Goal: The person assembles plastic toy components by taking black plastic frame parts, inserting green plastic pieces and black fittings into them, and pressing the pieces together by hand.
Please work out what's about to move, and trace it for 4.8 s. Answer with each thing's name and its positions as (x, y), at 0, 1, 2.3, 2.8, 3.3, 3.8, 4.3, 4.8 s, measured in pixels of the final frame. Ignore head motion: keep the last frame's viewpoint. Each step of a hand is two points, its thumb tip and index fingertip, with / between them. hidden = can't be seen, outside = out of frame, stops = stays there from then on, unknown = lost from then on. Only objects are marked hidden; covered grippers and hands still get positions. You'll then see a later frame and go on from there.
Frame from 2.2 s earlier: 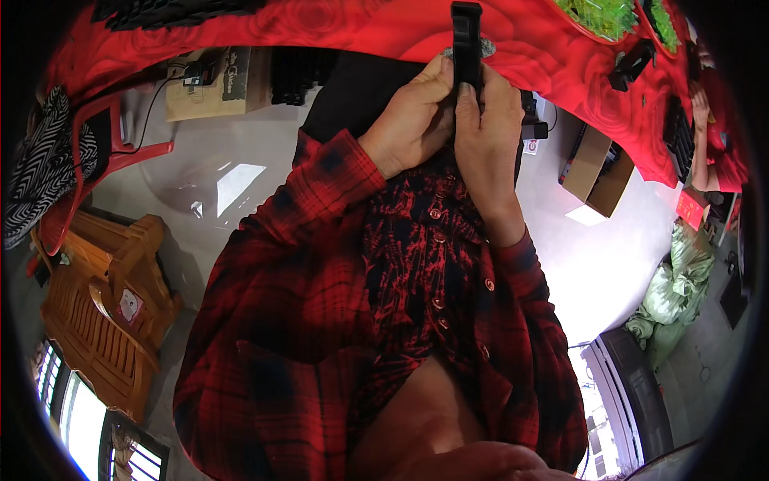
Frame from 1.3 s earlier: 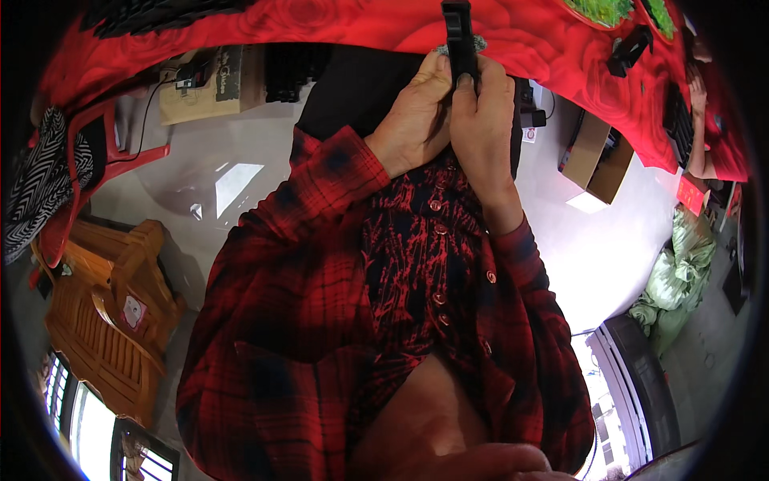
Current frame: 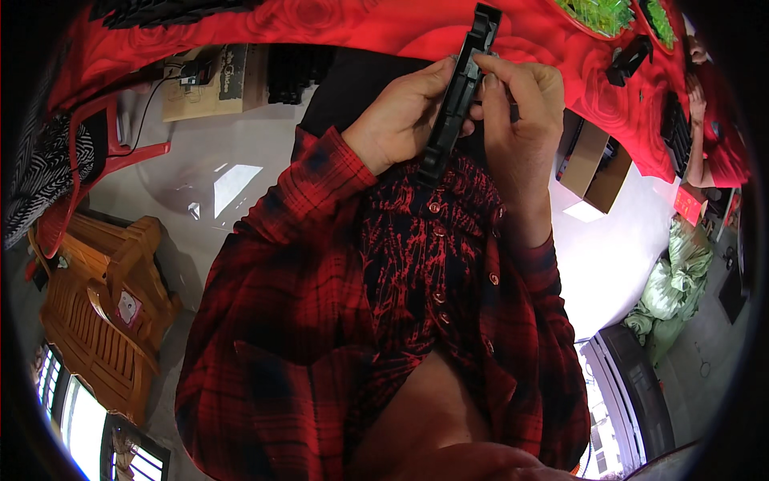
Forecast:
long black plastic toy frame: (461, 91) (455, 91) (460, 83) (457, 85) (456, 80) stops
left hand: (441, 57)/(475, 69) (460, 110)/(474, 92) (458, 108)/(454, 91) (457, 116)/(473, 89) (459, 106)/(472, 82) (450, 95)/(455, 83) (450, 90)/(437, 84) (454, 90)/(439, 81)
right hand: (485, 85)/(478, 65) (470, 92)/(474, 83) (466, 94)/(472, 83) (472, 91)/(476, 82) (470, 88)/(473, 81) (459, 92)/(467, 84) (463, 84)/(467, 79) (464, 81)/(468, 75)

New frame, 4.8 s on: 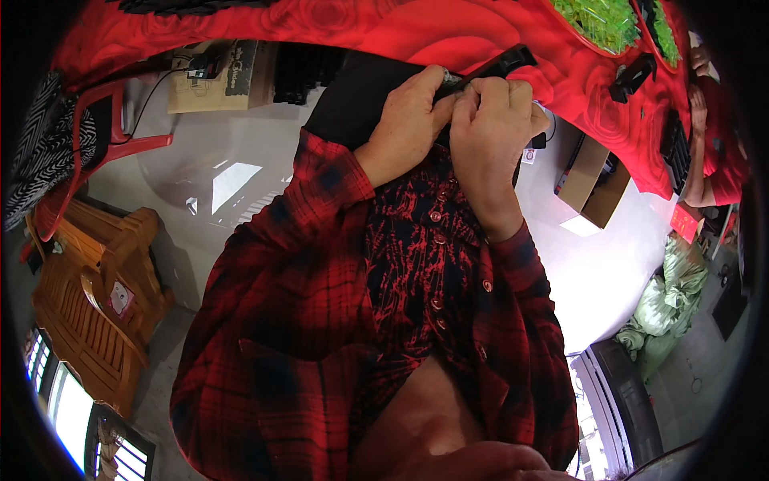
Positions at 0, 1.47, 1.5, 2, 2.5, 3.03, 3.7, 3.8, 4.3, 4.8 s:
long black plastic toy frame: (464, 84) (463, 99) (463, 98) (466, 95) (464, 100) (464, 97) (457, 101) stops
left hand: (460, 99)/(445, 90) (458, 109)/(455, 111) (459, 108)/(455, 110) (461, 107)/(460, 107) (463, 108)/(459, 112) (459, 111)/(450, 105) (436, 120)/(465, 102) (438, 120)/(466, 103) (435, 117)/(470, 103) (445, 108)/(469, 100)
right hand: (471, 90)/(475, 85) (475, 95)/(512, 70) (476, 95)/(514, 69) (483, 87)/(490, 76) (478, 96)/(506, 72) (469, 101)/(482, 85) (472, 89)/(469, 82) (473, 89)/(468, 81) (487, 83)/(474, 84) (476, 88)/(479, 73)

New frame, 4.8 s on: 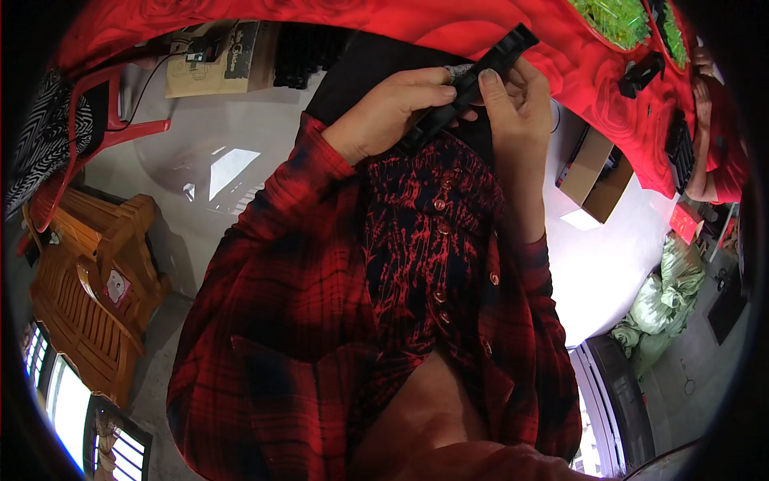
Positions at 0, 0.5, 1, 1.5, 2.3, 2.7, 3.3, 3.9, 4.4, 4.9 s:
long black plastic toy frame: (467, 88) (458, 70) (460, 82) (456, 86) (450, 84) (461, 81) (466, 82) (470, 98) (476, 108) (466, 122)
left hand: (453, 91)/(478, 85) (454, 91)/(459, 76) (453, 109)/(458, 92) (440, 115)/(465, 91) (453, 103)/(452, 89) (461, 96)/(445, 93) (465, 94)/(451, 89) (464, 104)/(456, 105) (465, 113)/(468, 113) (457, 125)/(464, 122)
right hand: (486, 72)/(489, 57) (469, 83)/(476, 65) (470, 93)/(477, 81) (465, 99)/(469, 90) (464, 102)/(470, 93) (474, 99)/(481, 90) (476, 91)/(482, 85) (544, 73)/(550, 51) (559, 78)/(523, 59) (526, 88)/(507, 67)

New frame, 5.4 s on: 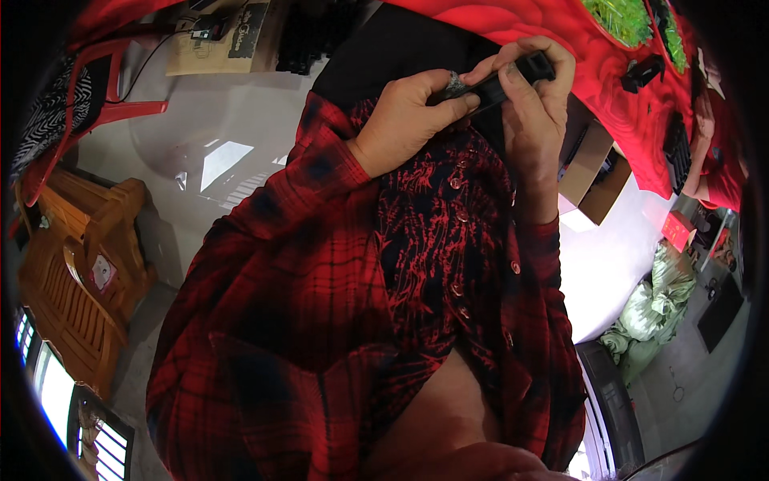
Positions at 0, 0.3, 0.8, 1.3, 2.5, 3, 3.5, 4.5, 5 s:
long black plastic toy frame: (483, 93) (480, 95) (483, 78) (475, 56) outside outside outside outside outside
left hand: (468, 104)/(466, 104) (465, 109)/(463, 110) (471, 86)/(470, 89) (467, 65)/(467, 73) (511, 2)/(502, 15) (503, 2)/(505, 5) (497, 3)/outside (495, 31)/(494, 2) outside
right hand: (507, 68)/(521, 38) (489, 74)/(509, 43) (505, 58)/(552, 27) (498, 32)/(530, 12) outside outside outside outside outside

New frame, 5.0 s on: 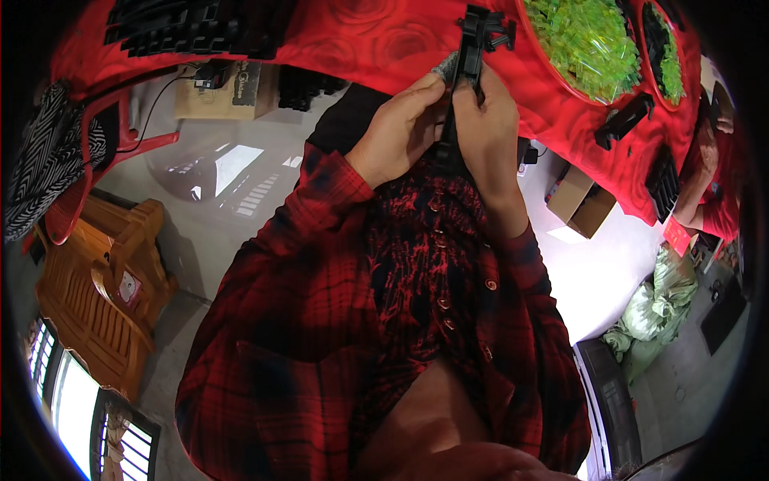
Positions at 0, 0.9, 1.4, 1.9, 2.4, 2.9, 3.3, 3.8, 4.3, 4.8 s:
long black plastic toy frame: (461, 84) (446, 96) (441, 101) (435, 98) (433, 97) (430, 95) (429, 93) stops
left hand: (444, 91)/(468, 71) (425, 76)/(454, 76) (424, 76)/(448, 77) (431, 88)/(449, 90) (433, 100)/(438, 90) (431, 103)/(435, 89) (425, 95)/(429, 92) (419, 91)/(424, 95) (430, 97)/(428, 94) (426, 101)/(413, 88)
right hand: (459, 85)/(456, 73) (472, 80)/(492, 60) (457, 88)/(460, 71) (449, 95)/(453, 78) (447, 91)/(450, 77) (447, 90)/(448, 79) (452, 82)/(454, 71) (433, 90)/(435, 82) (443, 96)/(446, 86) (441, 102)/(442, 100)

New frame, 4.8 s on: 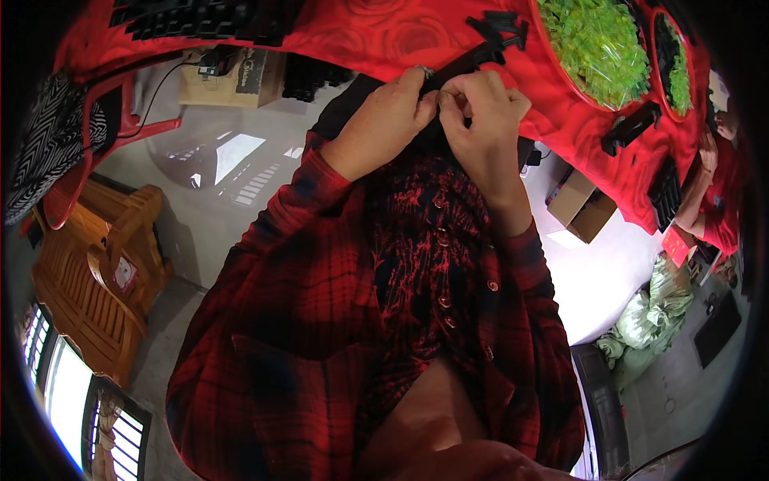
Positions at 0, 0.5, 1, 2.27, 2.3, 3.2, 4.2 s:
long black plastic toy frame: (435, 84) (431, 84) (434, 84) (454, 94) (454, 95) (460, 101) (457, 107)
left hand: (435, 97)/(422, 84) (430, 97)/(421, 84) (435, 97)/(428, 85) (449, 108)/(435, 100) (448, 109)/(435, 101) (455, 110)/(448, 115) (452, 112)/(442, 123)
right hand: (450, 99)/(451, 97) (452, 94)/(452, 82) (447, 94)/(451, 91) (462, 103)/(468, 106) (460, 107)/(465, 108) (487, 90)/(524, 60) (474, 100)/(510, 75)

